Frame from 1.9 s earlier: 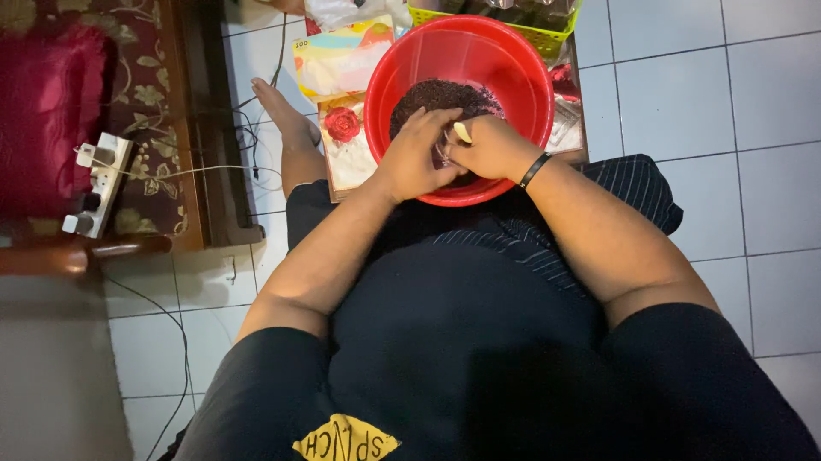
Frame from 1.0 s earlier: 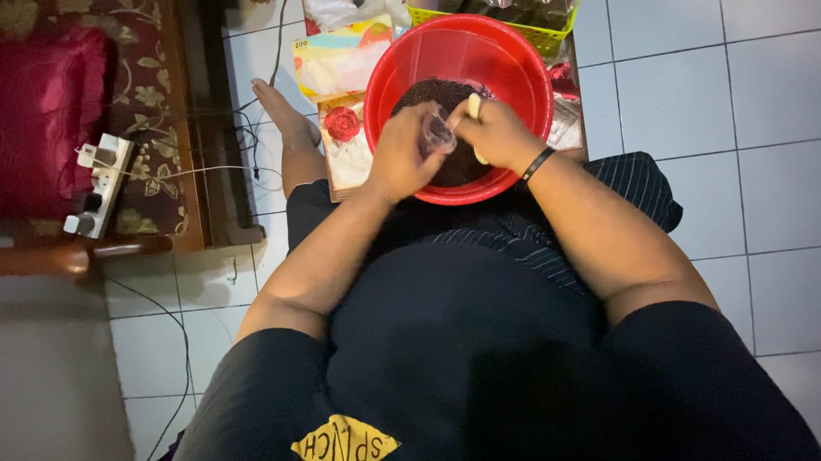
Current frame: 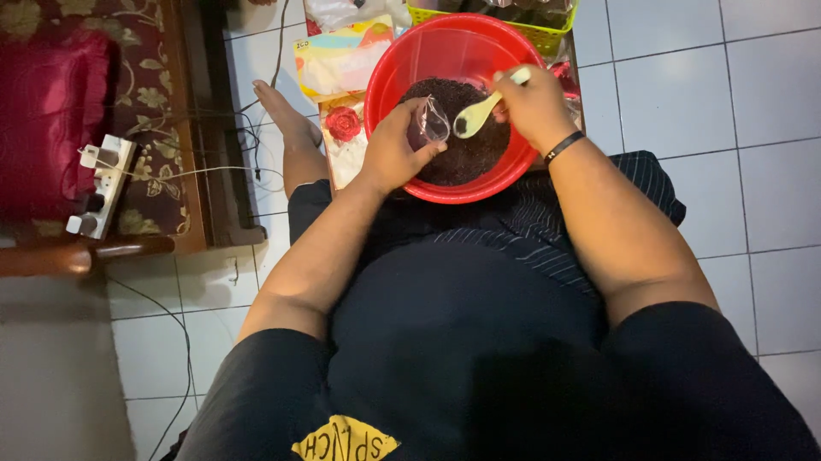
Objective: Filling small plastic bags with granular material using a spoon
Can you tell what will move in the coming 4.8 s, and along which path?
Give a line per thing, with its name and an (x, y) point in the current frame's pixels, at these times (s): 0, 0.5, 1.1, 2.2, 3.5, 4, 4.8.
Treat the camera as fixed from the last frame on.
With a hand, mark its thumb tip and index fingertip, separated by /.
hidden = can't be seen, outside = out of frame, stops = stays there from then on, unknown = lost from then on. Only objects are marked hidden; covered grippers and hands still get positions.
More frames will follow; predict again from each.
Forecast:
pale yellow plastic spoon: (488, 105) (495, 91) (486, 106) (486, 109) (472, 145) stops
small clear plastic bag: (430, 123) (429, 122) (429, 121) (429, 121) (436, 122) (449, 118) (458, 113)
left hand: (443, 146)/(425, 101) (444, 147)/(425, 99) (442, 146)/(425, 99) (443, 143)/(422, 100) (447, 146)/(431, 100) (453, 147)/(442, 98) (432, 156)/(451, 108)
right hand: (496, 76)/(491, 86) (501, 74)/(499, 77) (497, 77)/(493, 81) (494, 81)/(491, 92) (467, 128)/(454, 107) (466, 125)/(469, 117) (482, 101)/(483, 111)

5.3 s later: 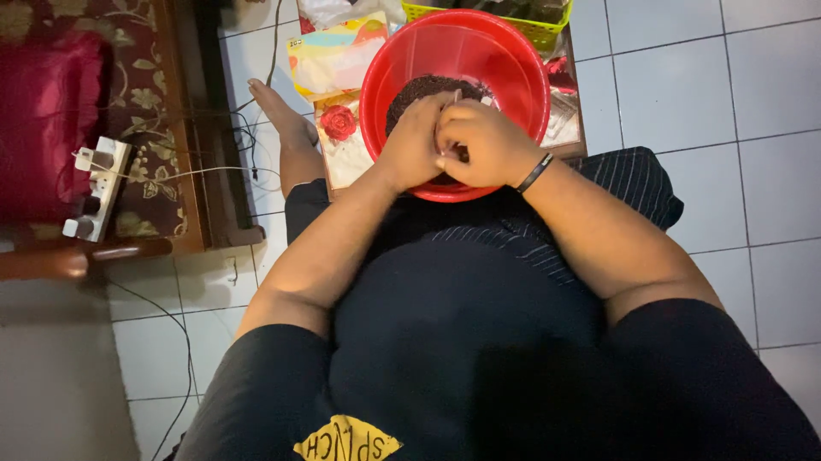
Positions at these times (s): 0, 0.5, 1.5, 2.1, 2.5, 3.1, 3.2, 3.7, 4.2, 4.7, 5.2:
pale yellow plastic spoon: (470, 142) (470, 142) (471, 141) (478, 133) (481, 127) (465, 114) (460, 126) (490, 82) (459, 123) (483, 78) (455, 142)
small clear plastic bag: (452, 131) (433, 127) (425, 121) (428, 123) (428, 129) (427, 131) (428, 131) (426, 127) (437, 139) (419, 122) (417, 121)
left hand: (459, 150)/(455, 94) (453, 142)/(434, 84) (431, 138)/(419, 79) (449, 156)/(426, 93) (443, 163)/(424, 95) (445, 154)/(424, 112) (446, 154)/(425, 109) (443, 154)/(425, 104) (463, 162)/(447, 109) (437, 141)/(412, 97) (437, 148)/(408, 95)
right hand: (435, 158)/(447, 151) (448, 141)/(446, 135) (486, 135)/(468, 129) (498, 129)/(492, 126) (500, 128)/(478, 110) (458, 109)/(462, 107) (455, 116)/(457, 117) (508, 59)/(509, 63) (448, 127)/(449, 129) (502, 59)/(502, 60) (447, 126)/(452, 128)

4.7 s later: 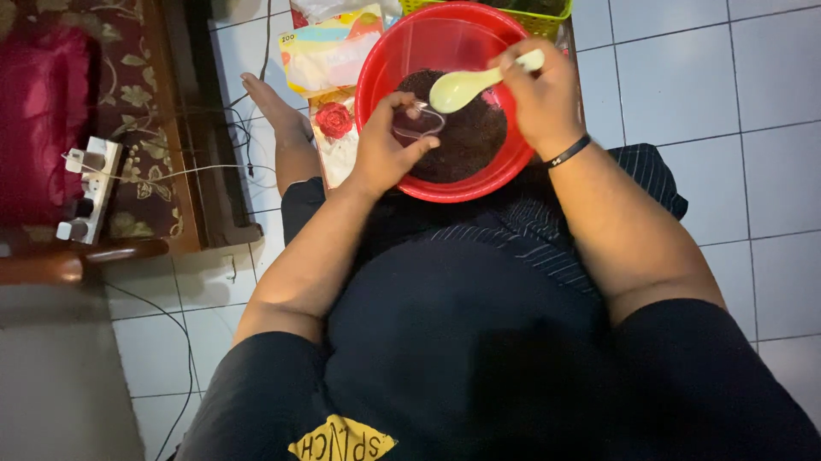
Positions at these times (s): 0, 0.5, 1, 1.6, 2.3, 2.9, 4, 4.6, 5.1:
pale yellow plastic spoon: (482, 79) (453, 143) (487, 79) (454, 141) (479, 81) (469, 144) (461, 133) (483, 103) (481, 89)
right hand: (502, 59)/(502, 60) (445, 126)/(451, 128) (507, 61)/(504, 61) (450, 125)/(452, 120) (498, 64)/(497, 63) (459, 127)/(463, 124) (456, 120)/(458, 120) (495, 71)/(493, 75) (490, 74)/(490, 74)

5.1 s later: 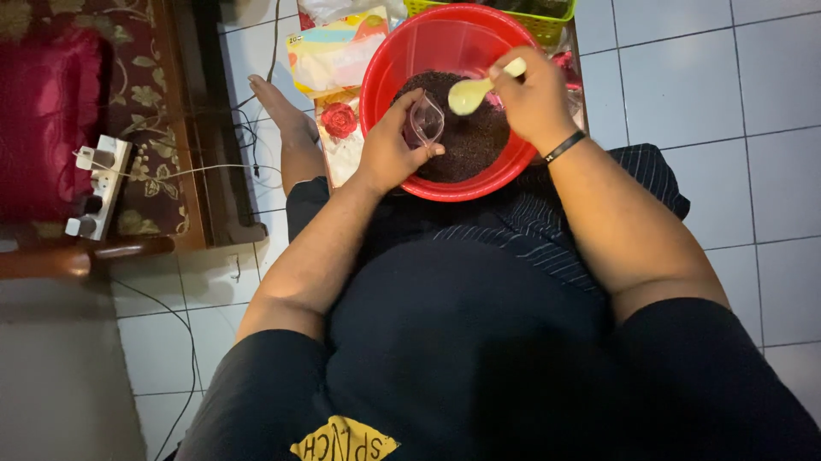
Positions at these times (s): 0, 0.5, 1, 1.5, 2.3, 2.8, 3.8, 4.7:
pale yellow plastic spoon: (484, 87) (453, 142) (477, 87) (466, 140) (484, 82) (474, 129) (494, 87) (486, 107)
small clear plastic bag: (425, 122) (425, 122) (426, 122) (425, 121) (427, 120) (427, 120) (415, 111) (405, 108)
left hand: (444, 150)/(418, 92) (444, 148)/(419, 90) (444, 150)/(419, 91) (446, 150)/(420, 91) (444, 152)/(420, 92) (443, 149)/(421, 88) (438, 132)/(412, 81) (423, 126)/(404, 76)
right hand: (492, 72)/(492, 73) (456, 112)/(457, 111) (495, 69)/(496, 67) (456, 123)/(464, 124) (507, 61)/(507, 63) (466, 114)/(472, 113) (498, 69)/(500, 69) (489, 98)/(490, 93)

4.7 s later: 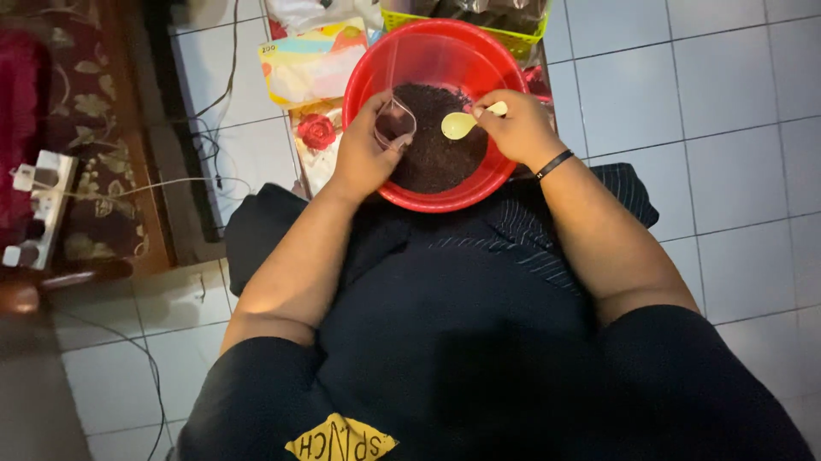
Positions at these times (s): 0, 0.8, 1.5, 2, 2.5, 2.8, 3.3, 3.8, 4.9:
pale yellow plastic spoon: (471, 120) (442, 92) (452, 118) (458, 137) (464, 102) (457, 138) (467, 121) (460, 130) (455, 137)
small clear plastic bag: (394, 123) (391, 115) (385, 109) (404, 123) (414, 128) (407, 124) stops
left hand: (412, 140)/(393, 92) (397, 140)/(394, 78) (388, 129)/(378, 77) (417, 153)/(402, 92) (428, 158)/(410, 96) (420, 152)/(403, 97) stops
right hand: (473, 112)/(474, 107) (456, 108)/(456, 96) (465, 127)/(462, 121) (467, 146)/(468, 138) (475, 118)/(474, 103) (464, 152)/(465, 143) (475, 134)/(478, 121) (471, 140)/(471, 131) (467, 150)/(464, 136)

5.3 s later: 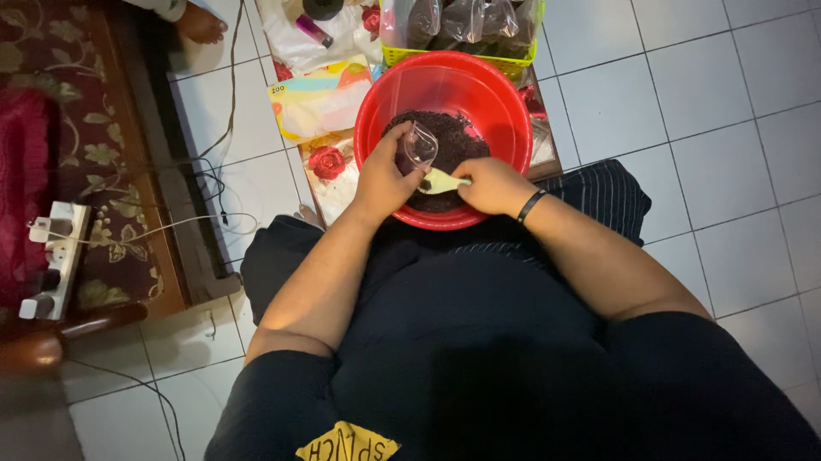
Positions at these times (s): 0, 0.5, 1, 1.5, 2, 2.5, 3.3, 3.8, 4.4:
pale yellow plastic spoon: (449, 182) (468, 124) (449, 183) (472, 130) (458, 165) (462, 161) (449, 180) (473, 134) (454, 166)
right hand: (456, 189)/(453, 178) (482, 141)/(476, 120) (459, 191)/(456, 182) (488, 147)/(484, 126) (471, 175)/(465, 163) (471, 176)/(465, 161) (458, 187)/(450, 179) (486, 147)/(484, 131) (465, 174)/(459, 162)

